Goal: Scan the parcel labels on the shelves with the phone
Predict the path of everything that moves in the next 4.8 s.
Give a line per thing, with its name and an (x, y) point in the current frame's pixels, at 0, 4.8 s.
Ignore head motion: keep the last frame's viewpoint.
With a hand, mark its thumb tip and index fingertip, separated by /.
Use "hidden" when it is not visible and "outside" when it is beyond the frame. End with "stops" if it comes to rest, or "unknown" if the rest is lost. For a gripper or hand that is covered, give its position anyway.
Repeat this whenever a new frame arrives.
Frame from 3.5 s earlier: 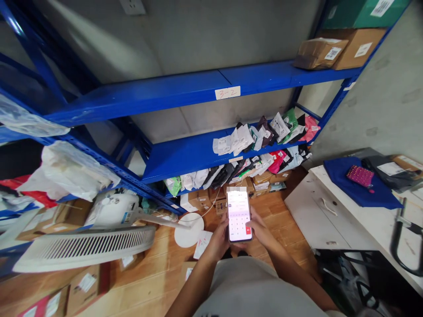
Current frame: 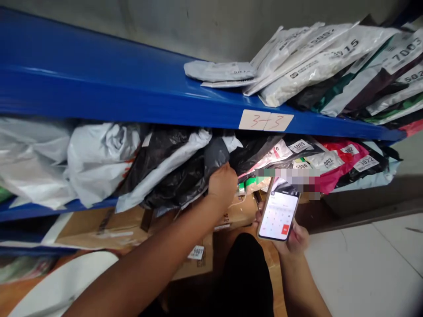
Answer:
smartphone: (280, 208) (213, 182)
right hand: (295, 223)/(275, 198) (222, 200)/(214, 165)

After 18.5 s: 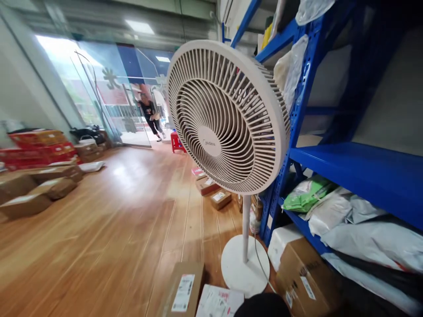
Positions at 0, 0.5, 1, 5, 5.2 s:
left hand: (354, 270)/(353, 252) outside outside unknown

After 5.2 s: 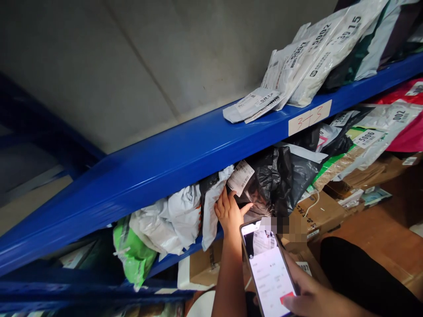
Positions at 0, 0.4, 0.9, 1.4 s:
smartphone: (268, 269) (299, 267) (332, 238) hidden
crumpled black plastic parcel: (266, 180) (265, 182) (264, 192) (270, 202)
black mailer with long pale strip: (212, 204) (212, 204) (212, 204) (240, 189)
left hand: (250, 202)/(233, 193) (257, 207)/(248, 197) (262, 225)/(256, 206) (235, 208)/(239, 198)
right hand: (284, 303)/(265, 249) (333, 308)/(286, 244) (364, 270)/(318, 217) unknown

